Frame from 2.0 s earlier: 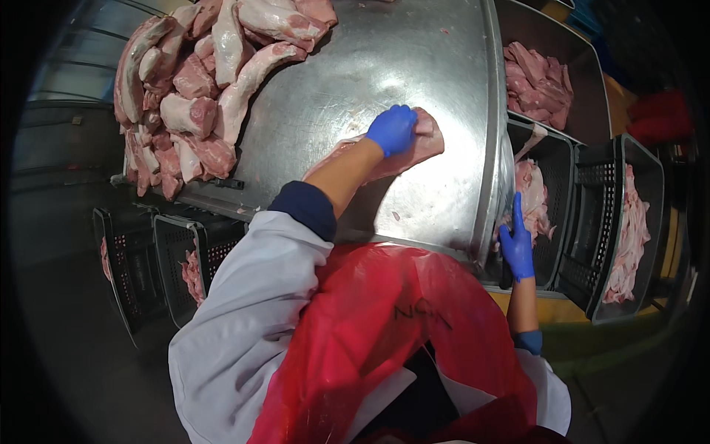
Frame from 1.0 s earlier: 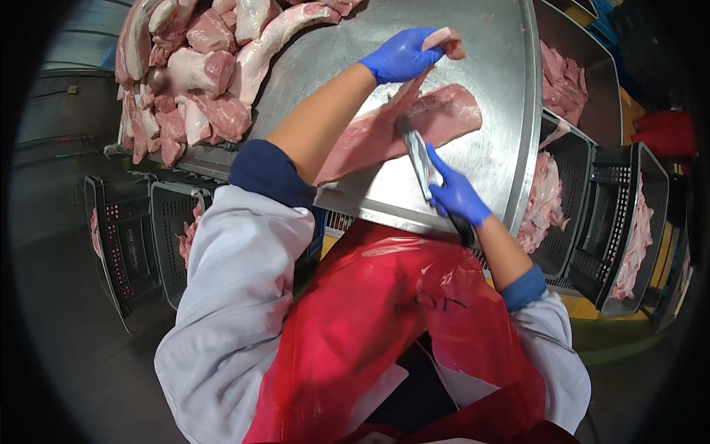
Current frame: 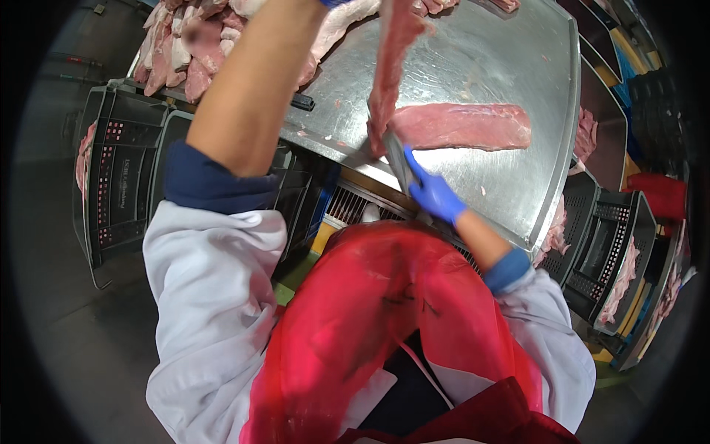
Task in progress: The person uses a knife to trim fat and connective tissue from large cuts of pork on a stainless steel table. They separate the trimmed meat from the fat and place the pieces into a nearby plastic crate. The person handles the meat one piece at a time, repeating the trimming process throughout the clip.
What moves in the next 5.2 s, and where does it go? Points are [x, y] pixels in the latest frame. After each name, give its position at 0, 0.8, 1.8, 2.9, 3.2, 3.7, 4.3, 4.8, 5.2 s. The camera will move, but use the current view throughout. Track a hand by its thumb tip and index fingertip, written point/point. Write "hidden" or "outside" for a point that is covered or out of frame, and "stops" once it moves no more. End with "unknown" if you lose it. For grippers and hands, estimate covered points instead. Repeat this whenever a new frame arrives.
black-handled butcher knife: [404, 175] [531, 133] [535, 171] [507, 102] [492, 123] [495, 118] [538, 200] [547, 203] [537, 195]
pork loin: [449, 127] [449, 127] [485, 84] [487, 82] [485, 85] [469, 88] [461, 82] stops
long meaty pork strip: [390, 61] [164, 211] hidden hidden hidden hidden hidden hidden hidden
small pork scrap: hidden hidden hidden hidden hidden [483, 84] [449, 94] [406, 109] hidden
left hand: outside [94, 198]/[79, 202] [476, 77]/[473, 54] [479, 78]/[476, 55] [480, 79]/[474, 55] [461, 79]/[457, 56] [491, 126]/[493, 102] [389, 112]/[393, 109] [314, 109]/[298, 92]
right hand: [409, 176]/[407, 145] [528, 154]/[547, 121] [530, 187]/[547, 164] [508, 115]/[519, 93] [492, 137]/[502, 114] [496, 135]/[508, 112] [529, 220]/[548, 199] [536, 221]/[561, 206] [532, 209]/[549, 188]

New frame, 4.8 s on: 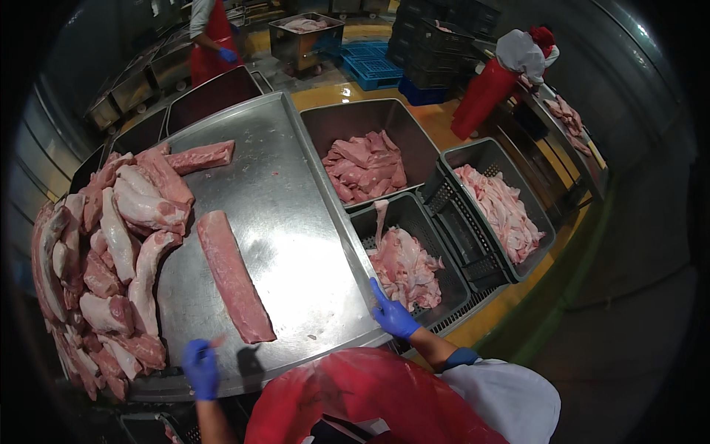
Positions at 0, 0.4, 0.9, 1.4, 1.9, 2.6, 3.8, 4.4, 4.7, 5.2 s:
black-handled butcher knife: [366, 286] [359, 284] [382, 294] [391, 290] [382, 301] [335, 280] [295, 269] [306, 344] [347, 269] [319, 156]
pork loin: [233, 277] [233, 277] [224, 277] [261, 291] [260, 284] [259, 280] [264, 287] [263, 288] [261, 272] [256, 280]
left hand: [209, 354]/[208, 351] [180, 376]/[164, 371] [223, 278]/[226, 275] [291, 310]/[287, 297] [295, 284]/[293, 281] [282, 280]/[281, 275] [263, 292]/[254, 265] [258, 280]/[250, 263] [286, 257]/[279, 257] [277, 251]/[266, 255]
right hand: [375, 303]/[376, 277] [366, 297]/[361, 269] [389, 311]/[387, 282] [397, 312]/[399, 281] [387, 319]/[391, 289] [336, 296]/[341, 266] [297, 289]/[302, 263] [315, 348]/[315, 319] [343, 289]/[354, 259] [323, 162]/[329, 134]

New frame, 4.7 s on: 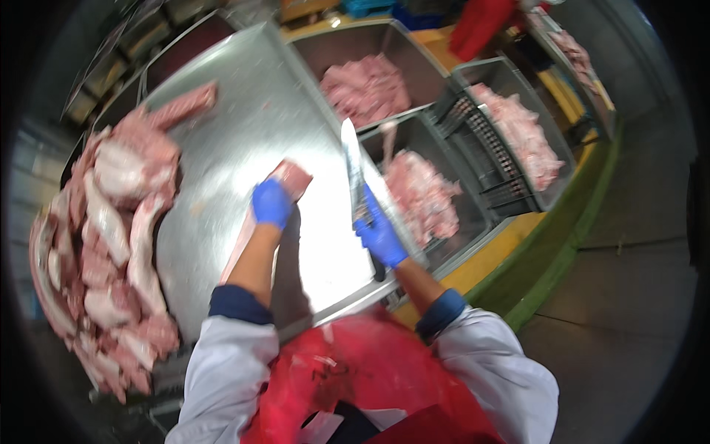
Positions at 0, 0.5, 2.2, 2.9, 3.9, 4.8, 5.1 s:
black-handled butcher knife: [358, 198] [311, 73] [297, 252] [286, 262] [256, 278] [238, 315] [247, 301]
pork loin: [261, 216] [256, 227] [263, 232] [256, 233] [251, 235] stops
strip of pork fat: hidden hidden [246, 213] [222, 235] [188, 277] [170, 315] [343, 204]
left hand: [286, 194]/[278, 195] [276, 189]/[264, 196] [237, 188]/[239, 189] [194, 203]/[197, 212] [143, 232]/[141, 238] [88, 198]/[92, 200] [440, 216]/[422, 166]
right hand: [357, 220]/[365, 185] [316, 79]/[321, 47] [306, 257]/[287, 229] [293, 262]/[265, 241] [270, 280]/[241, 261] [243, 323]/[218, 303] [257, 308]/[234, 288]

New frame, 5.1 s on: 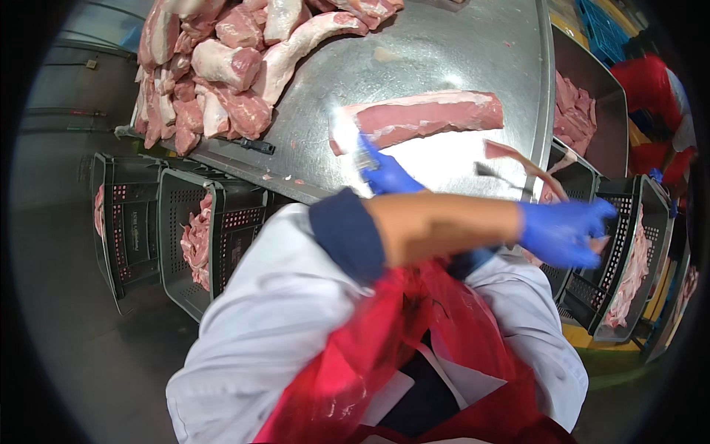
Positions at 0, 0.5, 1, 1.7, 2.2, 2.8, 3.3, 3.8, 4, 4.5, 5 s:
black-handled butcher knife: [362, 158] [480, 93] [396, 155] [397, 165] [440, 189] [376, 162] [361, 132] [361, 166] [339, 135] [459, 99] [473, 97]
pork loin: [419, 118] [424, 119] [417, 117] [419, 114] [418, 112] [416, 107] [414, 107] [405, 107] stops
small fatty pork trimming: hidden hidden hidden hidden hidden [358, 131] [353, 135] [332, 137] [331, 132] [583, 215] hidden
left hand: [588, 256]/[601, 214] [374, 124]/[368, 104] [358, 136]/[357, 135] [356, 128]/[357, 128] [371, 129]/[363, 128] [362, 129]/[358, 132] [355, 119]/[352, 129] [323, 123]/[324, 125] [331, 135]/[331, 135] [444, 140]/[444, 114] [399, 134]/[394, 106]
right hand: [365, 171]/[362, 139] [481, 96]/[487, 69] [402, 173]/[404, 139] [403, 184]/[408, 150] [444, 214]/[451, 179] [381, 178]/[387, 147] [366, 141]/[367, 113] [369, 176]/[367, 149] [351, 158]/[345, 125] [457, 107]/[471, 82] [471, 95]/[479, 87]

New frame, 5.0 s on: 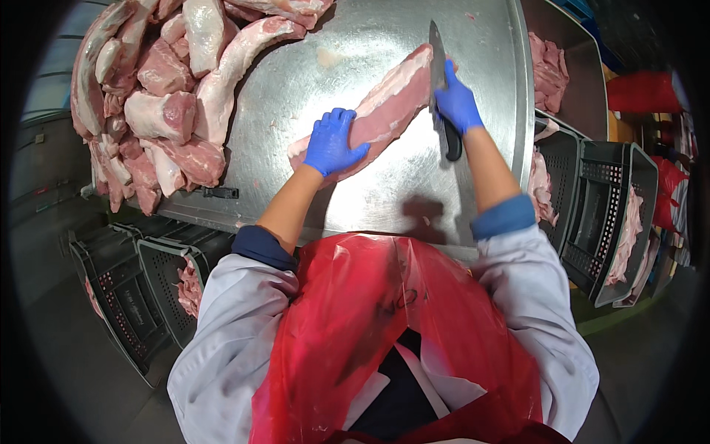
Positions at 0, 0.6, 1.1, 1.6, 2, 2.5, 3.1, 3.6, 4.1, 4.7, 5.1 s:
black-handled butcher knife: [440, 89] [481, 166] [431, 75] [416, 113] [424, 126] [405, 109] [395, 162] [360, 144] [345, 198] [293, 236] [411, 72]
pork loin: [372, 117] [377, 140] [371, 132] [373, 134] [370, 140] [368, 141] [364, 139] [354, 146] [335, 158] [347, 161] [347, 161]
long strip of fat and sinew: hidden hidden hidden [386, 85] [378, 90] [381, 98] [375, 91] [354, 114] [303, 140] [125, 210] [170, 319]
left hand: [365, 147]/[354, 116] [391, 108]/[368, 102] [394, 76]/[385, 75] [394, 71]/[388, 81] [386, 67]/[380, 74] [407, 62]/[403, 66] [394, 48]/[392, 55] [383, 45]/[376, 60] [332, 37]/[330, 61] [35, 282]/[33, 267] [131, 382]/[130, 378]
right hand: [438, 88]/[445, 75] [479, 191]/[491, 149] [429, 84]/[445, 57] [420, 120]/[416, 89] [432, 131]/[418, 101] [413, 121]/[404, 94] [405, 173]/[397, 137] [365, 154]/[358, 119] [353, 203]/[340, 169] [305, 238]/[277, 221] [413, 82]/[417, 52]

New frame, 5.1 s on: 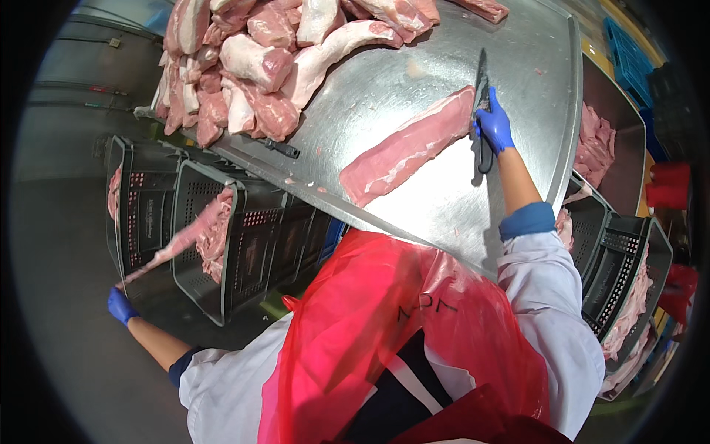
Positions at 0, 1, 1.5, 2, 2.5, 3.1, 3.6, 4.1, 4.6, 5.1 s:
black-handled butcher knife: [480, 105] [496, 117] [473, 110] [441, 165] [422, 178] [421, 141] [436, 184] [498, 222] [501, 204] [501, 204]
pork loin: [410, 147] [426, 147] [418, 152] [412, 149] [407, 142] [445, 127] [445, 127] [445, 127] [424, 119] [612, 97]
cut half of pork loin: hidden hidden hidden hidden hidden hidden [380, 147] [525, 39] hidden hidden
short pink pork strip: hidden [472, 101] [479, 96] [459, 90] [432, 81] [194, 250] hidden hidden hidden hidden
left hand: [111, 277]/[112, 273] [474, 102]/[468, 100] [481, 97]/[477, 95] [473, 82]/[472, 82] [443, 63]/[445, 60] [181, 256]/[181, 256] [390, 156]/[381, 131] [467, 18]/[465, 10] [427, 129]/[413, 105] [495, 77]/[476, 63]
right hand: [479, 114]/[490, 90] [487, 123]/[513, 110] [471, 128]/[481, 105] [445, 173]/[453, 143] [426, 192]/[425, 160] [434, 154]/[429, 119] [448, 199]/[441, 169] [493, 241]/[513, 214] [552, 220]/[564, 215] [558, 199]/[557, 197]

